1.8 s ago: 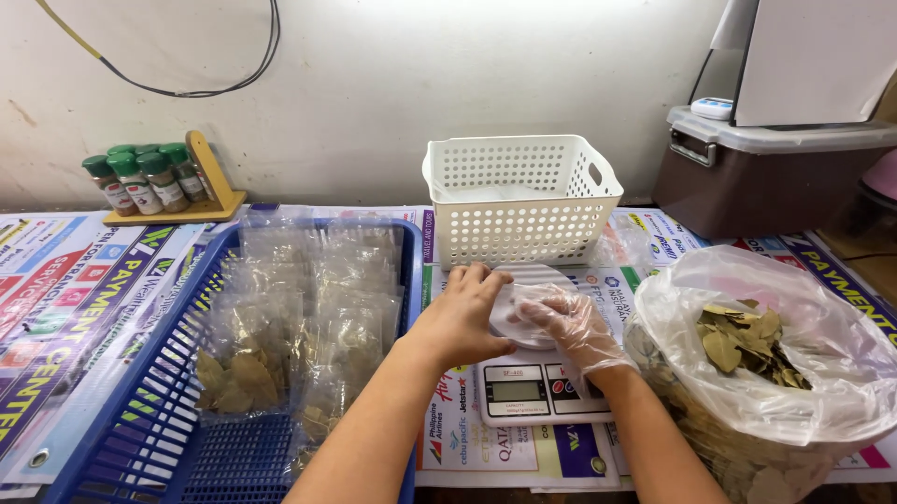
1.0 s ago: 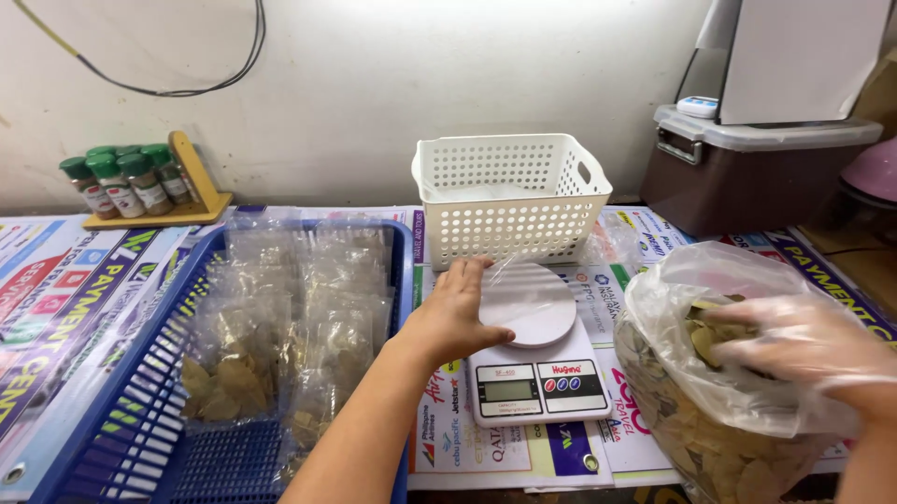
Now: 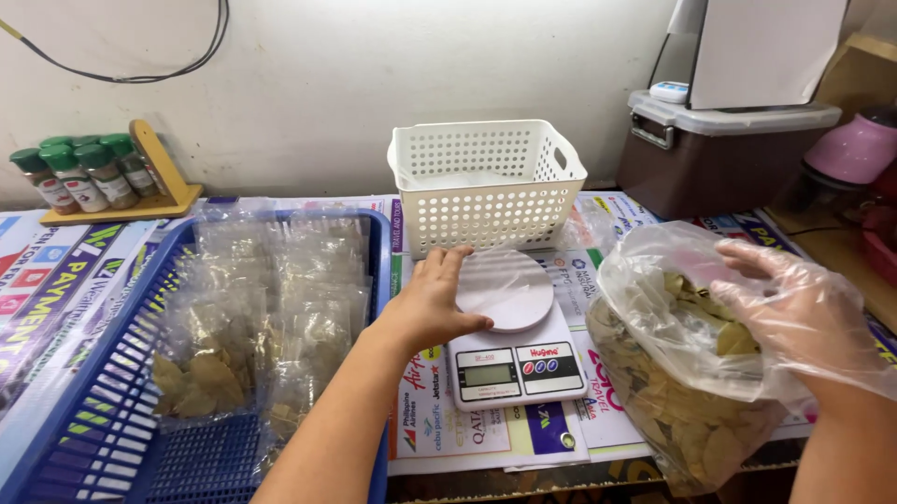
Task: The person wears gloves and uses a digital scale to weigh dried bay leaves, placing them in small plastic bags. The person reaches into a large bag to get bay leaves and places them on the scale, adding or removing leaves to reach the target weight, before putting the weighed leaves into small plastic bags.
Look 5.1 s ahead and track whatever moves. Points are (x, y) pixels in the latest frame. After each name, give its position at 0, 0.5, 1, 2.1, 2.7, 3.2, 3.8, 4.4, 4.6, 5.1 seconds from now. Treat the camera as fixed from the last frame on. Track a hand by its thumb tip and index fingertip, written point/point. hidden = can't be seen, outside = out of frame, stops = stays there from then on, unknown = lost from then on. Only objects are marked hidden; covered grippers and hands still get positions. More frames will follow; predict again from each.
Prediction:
bunch of dried bay leaves: hidden hidden hidden hidden (714, 292) (733, 282) (783, 272) (625, 251) (577, 264) (612, 256)
left hand: (491, 328)/(470, 250) (494, 328)/(470, 251) (487, 329)/(470, 268) (466, 267)/(470, 267) (466, 272)/(472, 272) (466, 277)/(470, 278) (476, 279)/(476, 278) (483, 283)/(486, 279) (483, 288)/(488, 278) (475, 271)/(493, 271)
right hand: (717, 290)/(716, 255) (672, 384)/(669, 351) (726, 377)/(709, 353) (695, 326)/(698, 295) (726, 302)/(732, 281) (741, 292)/(757, 279) (775, 276)/(799, 264) (628, 262)/(648, 242) (578, 276)/(593, 253) (616, 265)/(638, 242)

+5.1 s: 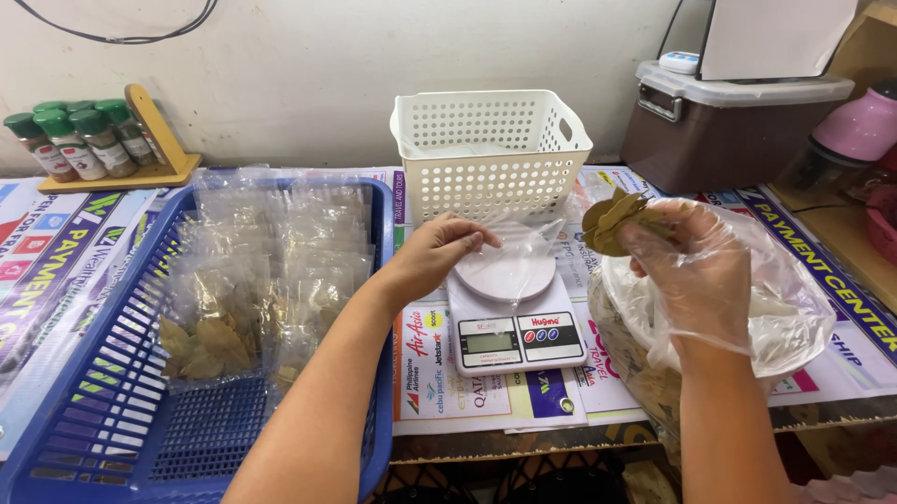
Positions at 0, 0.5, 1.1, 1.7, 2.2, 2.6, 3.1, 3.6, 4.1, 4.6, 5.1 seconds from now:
bunch of dried bay leaves: (618, 224) (577, 222) (529, 265) (498, 271) (500, 277) (487, 278) (494, 279) (492, 273) (493, 272) (494, 262) (495, 264)
left hand: (480, 239)/(497, 239) (490, 255)/(506, 253) (499, 257)/(512, 251) (490, 235)/(506, 224) (516, 327)/(498, 200) (493, 323)/(494, 223) (486, 323)/(494, 238) (494, 319)/(496, 233) (494, 315)/(491, 230) (504, 306)/(486, 219) (505, 306)/(485, 220)
right hand: (622, 233)/(645, 210) (579, 232)/(599, 210) (544, 264)/(545, 249) (536, 250)/(526, 243) (531, 255)/(534, 219) (512, 288)/(507, 249) (545, 291)/(533, 282) (643, 304)/(666, 265) (695, 305)/(681, 285) (699, 276)/(699, 254) (649, 296)/(652, 274)

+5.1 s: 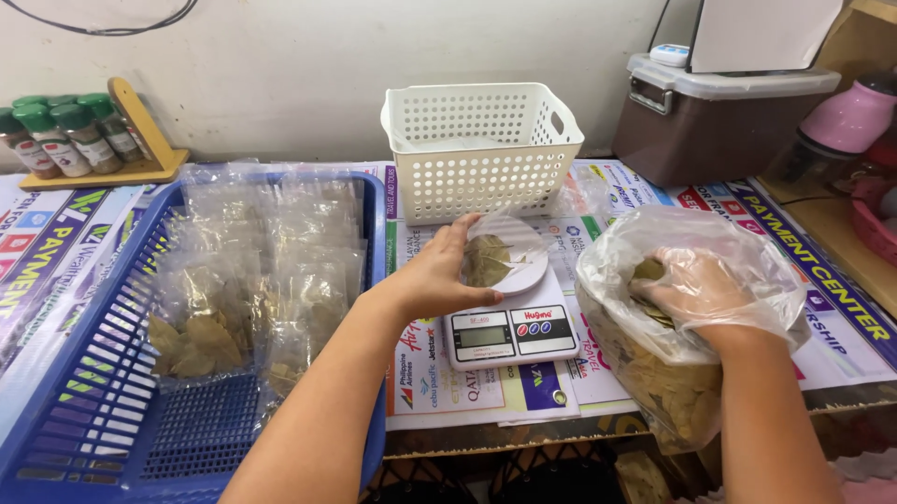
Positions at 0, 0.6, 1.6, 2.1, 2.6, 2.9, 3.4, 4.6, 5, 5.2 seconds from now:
small clear plastic bag: (503, 255) (502, 254) (505, 252) (505, 255) (499, 258) (508, 254) (513, 336) (501, 372) (498, 327) (516, 284)
bunch of dried bay leaves: hidden (728, 250) (679, 256) (725, 219) (518, 226) (530, 248) hidden hidden hidden hidden
left hand: (498, 302)/(478, 216) (497, 303)/(479, 213) (504, 300)/(473, 214) (503, 305)/(478, 216) (502, 307)/(479, 219) (499, 303)/(480, 221) (473, 296)/(472, 245) (471, 340)/(480, 326) (481, 290)/(480, 291) (478, 258)/(483, 254)
right hand: (641, 291)/(644, 268) (698, 253)/(705, 243) (672, 266)/(687, 252) (726, 224)/(745, 208) (538, 216)/(550, 208) (553, 227)/(557, 211) (532, 296)/(558, 247) (545, 359)/(539, 337) (534, 306)/(526, 286) (564, 266)/(566, 229)

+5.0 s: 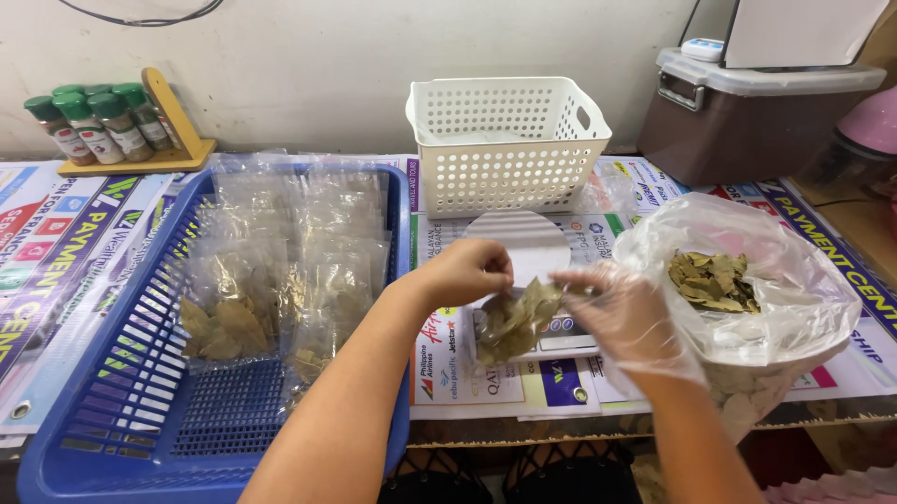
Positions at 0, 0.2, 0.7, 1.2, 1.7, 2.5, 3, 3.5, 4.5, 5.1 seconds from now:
small clear plastic bag: (521, 319) (541, 276) (551, 274) (554, 258) (543, 273) (540, 262) (534, 261) (531, 261) (521, 268) (524, 259)
left hand: (504, 282)/(502, 283) (503, 249)/(507, 246) (514, 249)/(515, 247) (514, 238)/(513, 237) (532, 296)/(538, 272) (525, 279)/(533, 261) (521, 279)/(536, 261) (522, 274)/(535, 255) (533, 278)/(535, 258) (495, 235)/(507, 240)
right hand: (558, 300)/(550, 279) (591, 260)/(594, 222) (594, 247)/(605, 219) (582, 239)/(590, 218) (562, 245)/(569, 245) (603, 247)/(598, 247) (600, 234)/(566, 255) (592, 257)/(561, 240) (536, 260)/(529, 241) (701, 253)/(689, 246)

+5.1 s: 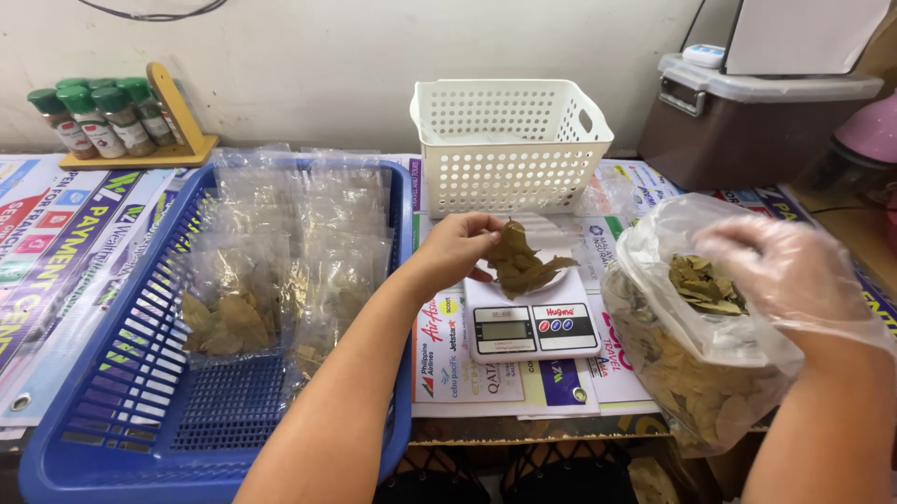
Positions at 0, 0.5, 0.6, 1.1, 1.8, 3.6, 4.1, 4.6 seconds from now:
small clear plastic bag: (527, 259) (529, 251) (526, 252) (526, 262) (549, 250) (505, 241) (504, 249) (507, 242)
dried bay leaf: hidden (714, 260) (731, 250) (681, 212) hidden hidden hidden hidden
left hand: (499, 235)/(511, 240) (498, 253)/(497, 239) (497, 256)/(494, 241) (500, 269)/(503, 251) (479, 269)/(499, 235) outside/(3, 367) unknown
right hand: (704, 255)/(692, 248) (699, 281)/(698, 262) (706, 269)/(713, 254) (661, 224)/(672, 194) (582, 225)/(590, 218) (544, 218)/(543, 221) stops

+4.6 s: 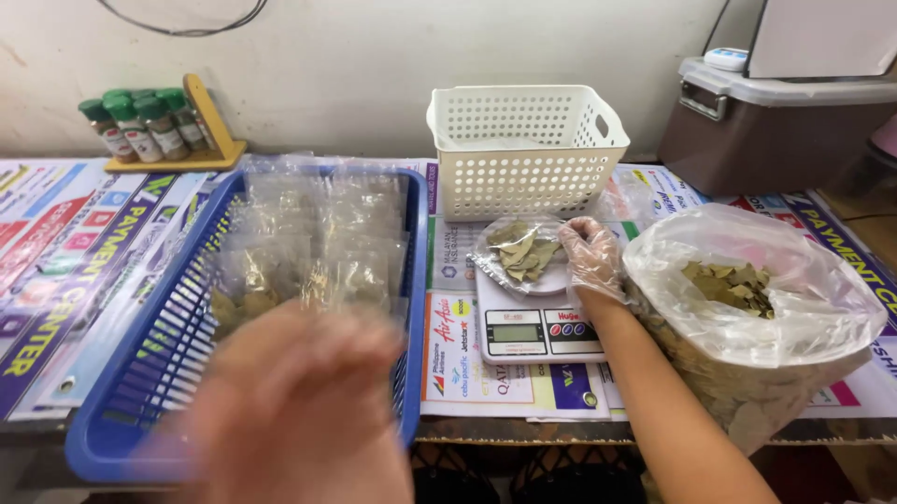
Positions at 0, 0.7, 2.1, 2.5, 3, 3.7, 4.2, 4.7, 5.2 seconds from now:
small clear plastic bag: (524, 252) (528, 256) (348, 380) (339, 371) (328, 358) stops
left hand: (284, 321)/(356, 312) (497, 268)/(502, 253) (326, 412)/(300, 367) (434, 349)/(421, 275) (493, 296)/(481, 295) (485, 299)/(476, 305) (488, 298)/(484, 303) stops
right hand: (559, 230)/(560, 230) (553, 222)/(558, 221) (583, 343)/(580, 318) (582, 342)/(574, 326) (572, 328)/(569, 299) (432, 191)/(459, 159) (439, 177)/(465, 160) (447, 199)/(492, 179) (475, 138)/(481, 140)

